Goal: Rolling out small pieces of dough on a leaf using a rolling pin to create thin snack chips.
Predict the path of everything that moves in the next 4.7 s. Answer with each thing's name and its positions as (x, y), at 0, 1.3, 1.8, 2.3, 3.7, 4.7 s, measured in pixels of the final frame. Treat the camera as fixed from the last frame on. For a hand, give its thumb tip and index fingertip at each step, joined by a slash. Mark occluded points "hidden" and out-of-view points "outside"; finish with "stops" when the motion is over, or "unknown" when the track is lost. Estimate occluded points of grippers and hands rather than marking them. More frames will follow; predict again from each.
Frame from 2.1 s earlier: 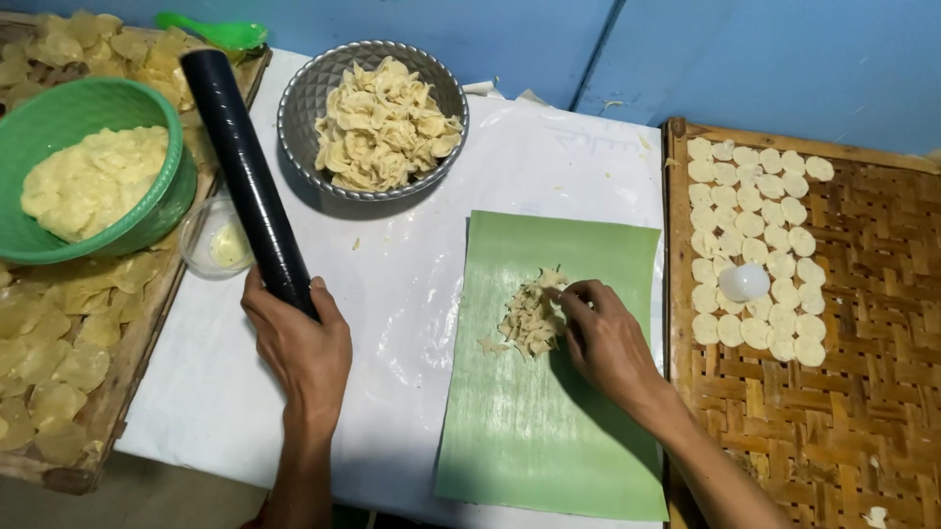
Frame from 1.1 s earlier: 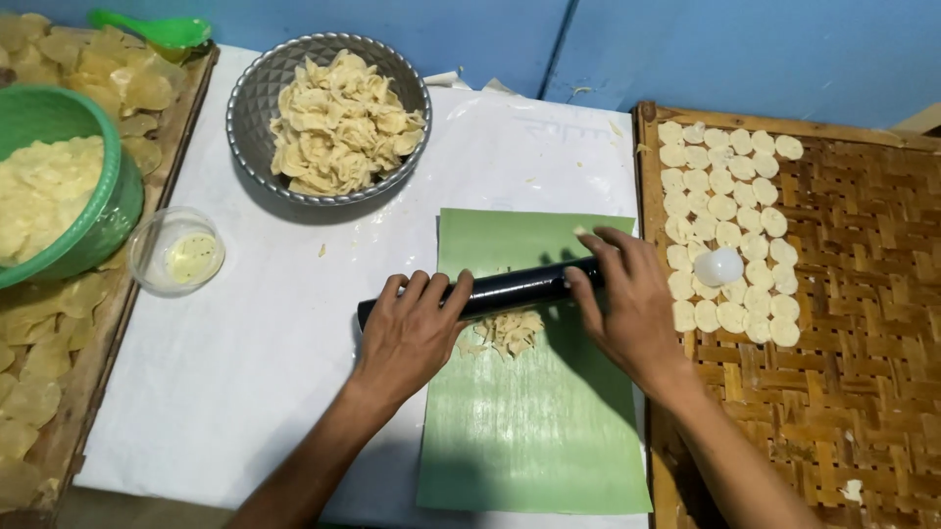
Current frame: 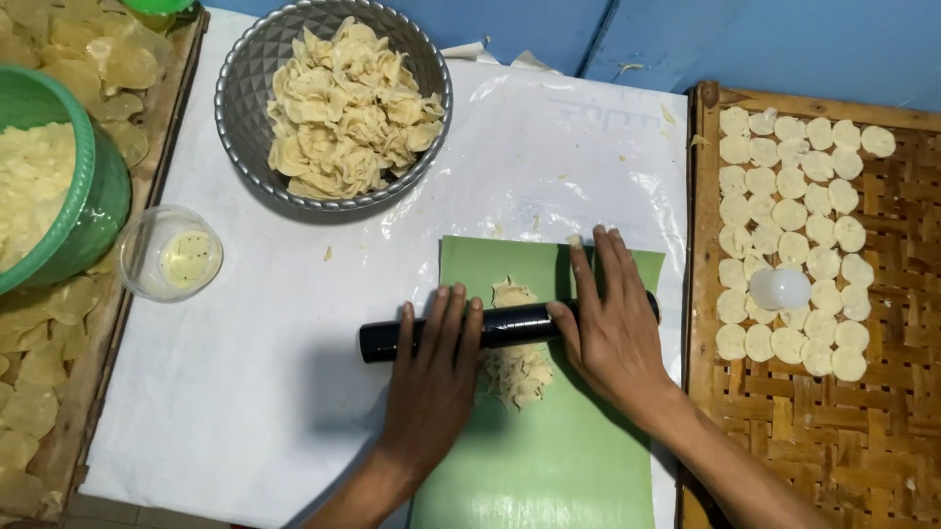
black rolling pin: (507, 325) (509, 251) (504, 226) (480, 250) (507, 334) (504, 271)
main portion of pale dough: (515, 353) (515, 353) (526, 301) (500, 324) stops
left hand: (470, 350)/(477, 302) (483, 271)/(487, 213) (479, 271)/(447, 206) (456, 293)/(421, 234) (493, 352)/(475, 288) (498, 227)/(481, 179)
right hand: (550, 303)/(575, 243) (565, 198)/(569, 163) (531, 332)/(534, 314) (602, 267)/(596, 258) (557, 313)/(563, 258) (566, 181)/(589, 142)

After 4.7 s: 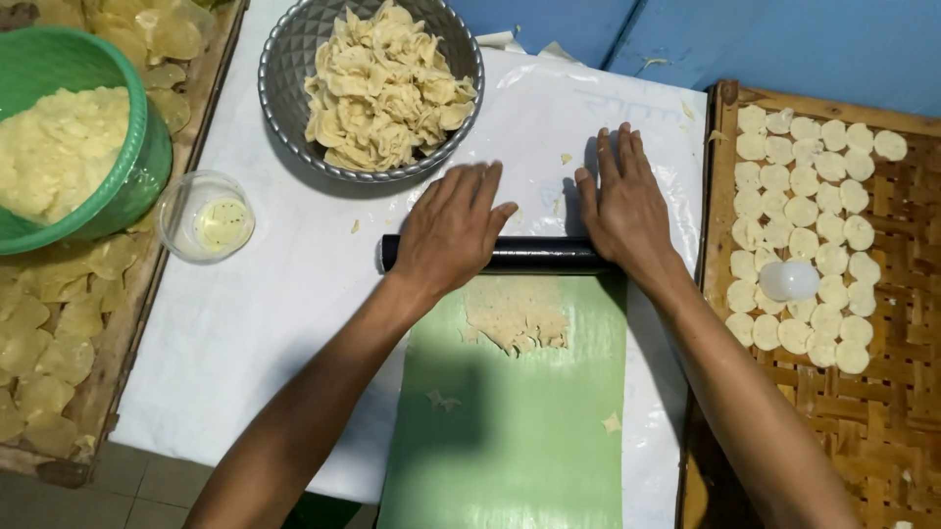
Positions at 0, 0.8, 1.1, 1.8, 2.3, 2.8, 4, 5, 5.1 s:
black rolling pin: (518, 254) (526, 290) (525, 251) (518, 206) (516, 241) (523, 281) (524, 259) (514, 266) (518, 279)
green leaf sheet: (509, 414) (509, 414) (509, 414) (509, 414) (512, 402) (513, 400) (500, 379) (491, 371) (491, 371)
left hand: (515, 209)/(500, 163) (488, 306)/(481, 259) (492, 214)/(472, 178) (478, 231)/(474, 188) (449, 303)/(430, 265) (473, 316)/(459, 272) (456, 291)/(451, 250) (475, 254)/(450, 209) (478, 281)/(454, 231)
right hand: (580, 170)/(602, 135) (560, 296)/(564, 251) (557, 210)/(560, 175) (614, 214)/(617, 184) (555, 339)/(550, 324) (598, 297)/(596, 281) (599, 275)/(603, 283) (543, 214)/(560, 166) (545, 242)/(562, 190)

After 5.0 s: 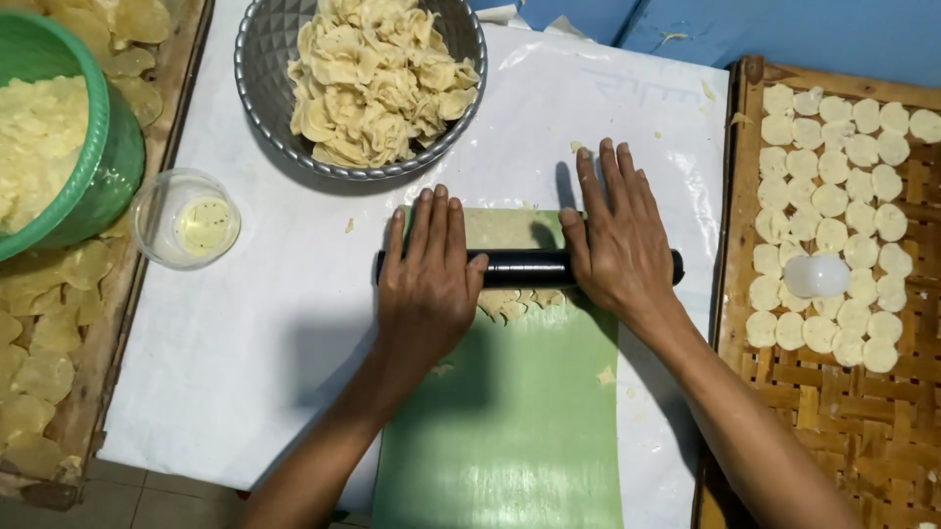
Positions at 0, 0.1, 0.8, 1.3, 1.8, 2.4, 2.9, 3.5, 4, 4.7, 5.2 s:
black rolling pin: (529, 267) (534, 282) (532, 323) (539, 267) (539, 281) (540, 332) (553, 241) (546, 280) (538, 282) (540, 315) (543, 370)
left hand: (487, 256)/(459, 206) (490, 286)/(464, 231) (450, 345)/(461, 309) (488, 280)/(477, 243) (492, 250)/(470, 195) (484, 345)/(486, 307) (470, 305)/(453, 253) (488, 317)/(477, 268) (500, 257)/(473, 211) (491, 257)/(455, 199) (486, 395)/(498, 347)
right hand: (561, 210)/(580, 155) (563, 241)/(582, 182) (581, 338)/(575, 302) (579, 291)/(582, 251) (573, 249)/(597, 191) (585, 382)/(597, 327) (563, 335)/(562, 329) (596, 308)/(590, 296) (569, 235)/(577, 185) (572, 244)/(589, 195) (572, 395)/(584, 335)

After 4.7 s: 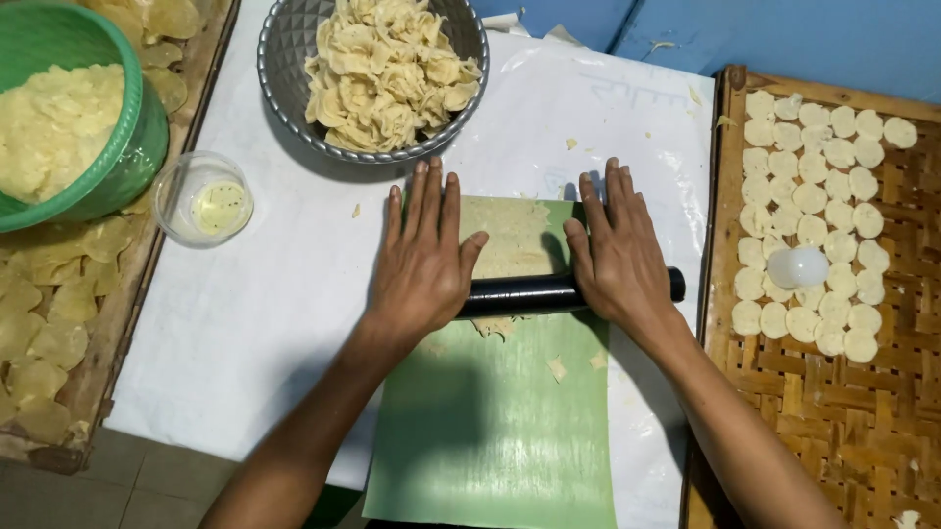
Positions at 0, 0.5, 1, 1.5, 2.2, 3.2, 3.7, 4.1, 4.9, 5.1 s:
black rolling pin: (535, 294) (538, 349) (531, 245) (540, 284) (550, 311) (483, 218) (463, 224) (525, 265) (530, 315) (527, 306)
left hand: (487, 235)/(453, 180) (482, 372)/(494, 324) (494, 239)/(486, 183) (503, 295)/(477, 234) (484, 333)/(475, 291) (391, 317)/(364, 275) (383, 324)/(356, 285) (443, 331)/(423, 290) (477, 343)/(465, 305) (491, 330)/(461, 286)
right hand: (566, 225)/(583, 179) (566, 375)/(578, 317) (552, 225)/(572, 176) (567, 302)/(587, 240) (577, 388)/(569, 366) (426, 361)/(431, 347) (523, 344)/(516, 333) (511, 324)/(520, 319) (555, 334)/(554, 313) (547, 284)/(561, 236)

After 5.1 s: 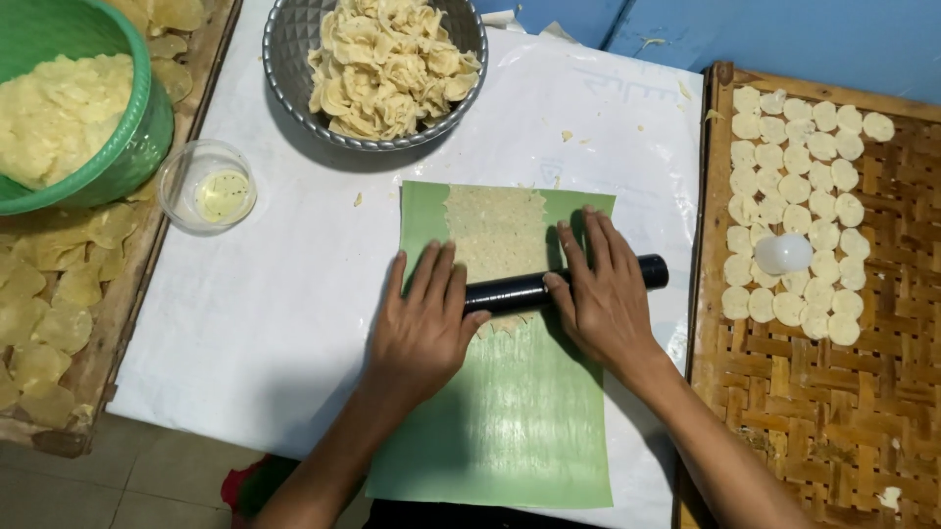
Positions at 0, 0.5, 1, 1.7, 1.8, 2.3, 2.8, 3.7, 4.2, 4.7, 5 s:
black rolling pin: (528, 291) (530, 324) (531, 359) (517, 232) stops
left hand: (494, 314)/(463, 272) (487, 365)/(473, 306) (482, 382)/(476, 340) (465, 258)/(457, 215) (464, 257)/(457, 213) (471, 255)/(462, 215) stops
right hand: (546, 271)/(559, 224) (562, 354)/(574, 296) (542, 449)/(559, 400) (467, 121)/(471, 87) (456, 106)/(465, 55) (478, 68)/(483, 60) (446, 85)/(437, 35) (464, 62)/(482, 37) (453, 71)/(469, 44) (465, 94)/(455, 58) (455, 57)/(466, 36)

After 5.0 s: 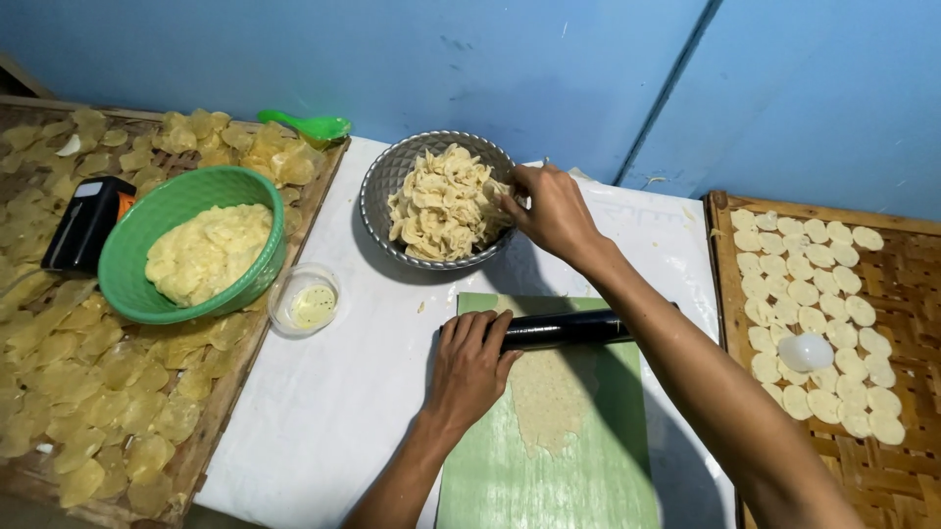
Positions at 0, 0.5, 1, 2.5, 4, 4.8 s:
black rolling pin: (559, 329) (562, 330) (562, 327) (548, 277) (586, 369) (578, 375)
small lump of dough: hidden (509, 207) (488, 222) (606, 337) hidden hidden
left hand: (518, 349)/(510, 315) (519, 349)/(511, 316) (519, 348)/(509, 317) (505, 325)/(478, 300) (545, 386)/(544, 351) (550, 404)/(536, 343)
right hand: (502, 205)/(509, 191) (510, 216)/(513, 199) (490, 232)/(502, 218) (619, 338)/(622, 327) (618, 360)/(621, 326) (609, 372)/(618, 326)

